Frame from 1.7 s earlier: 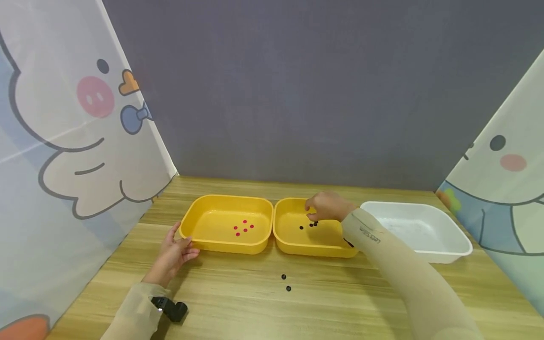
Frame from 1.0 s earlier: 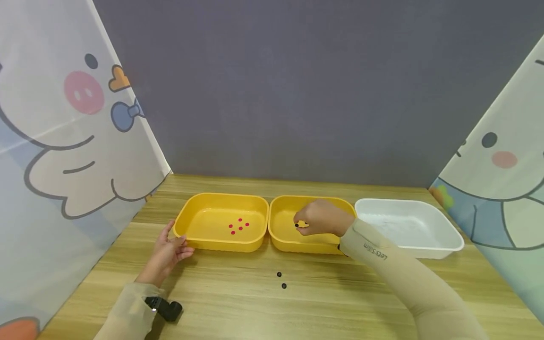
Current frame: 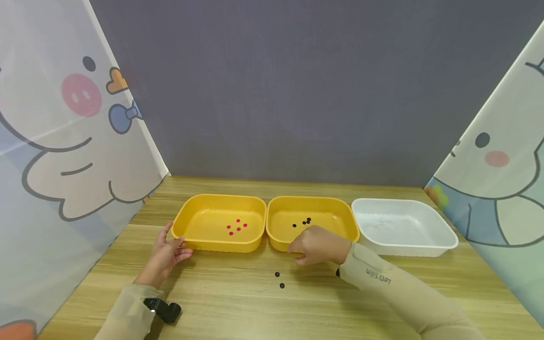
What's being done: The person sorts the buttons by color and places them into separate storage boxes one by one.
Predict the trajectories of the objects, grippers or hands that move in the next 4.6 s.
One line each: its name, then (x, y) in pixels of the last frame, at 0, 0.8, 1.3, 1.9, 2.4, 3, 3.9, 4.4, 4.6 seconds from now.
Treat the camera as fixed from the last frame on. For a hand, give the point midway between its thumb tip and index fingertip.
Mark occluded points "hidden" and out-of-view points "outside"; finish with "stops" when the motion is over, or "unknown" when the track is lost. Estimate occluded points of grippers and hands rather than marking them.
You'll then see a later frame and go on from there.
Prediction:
right hand: (292, 262) (290, 281) (285, 294) (280, 296) (281, 295) (281, 297) (281, 298) (285, 297) (285, 298)

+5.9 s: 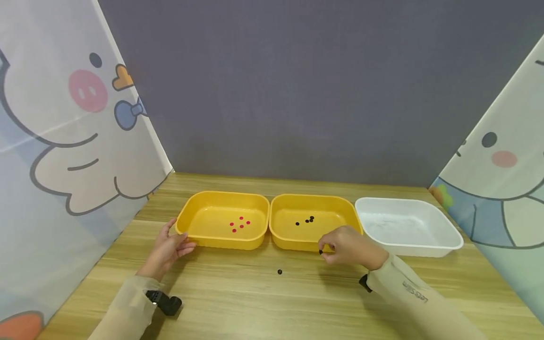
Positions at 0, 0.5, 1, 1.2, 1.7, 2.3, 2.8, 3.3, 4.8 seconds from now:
small black button: (320, 252) (336, 242) (352, 231) (355, 228) (361, 215) (368, 208) (373, 203) (382, 207) (373, 219)
right hand: (323, 258) (340, 251) (357, 238) (361, 234) (367, 221) (373, 212) (377, 209) (388, 212) (383, 211)

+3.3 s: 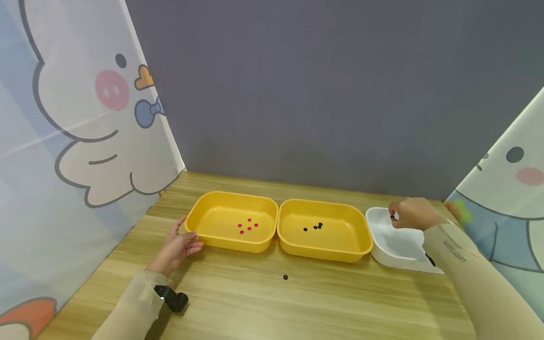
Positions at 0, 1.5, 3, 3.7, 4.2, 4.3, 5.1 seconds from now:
small black button: (393, 217) (384, 229) stops
right hand: (399, 223) (393, 221) (312, 265) (292, 281) (290, 283) (287, 283) (286, 286)

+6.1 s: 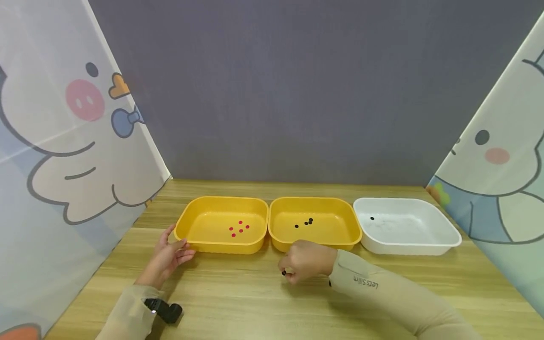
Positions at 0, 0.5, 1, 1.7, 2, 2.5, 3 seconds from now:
small black button: (284, 273) (295, 254) (318, 241) (337, 230) (348, 223) (368, 216) (379, 214)
right hand: (286, 280) (298, 258) (320, 246) (341, 234) (353, 227) (374, 221) (384, 220)

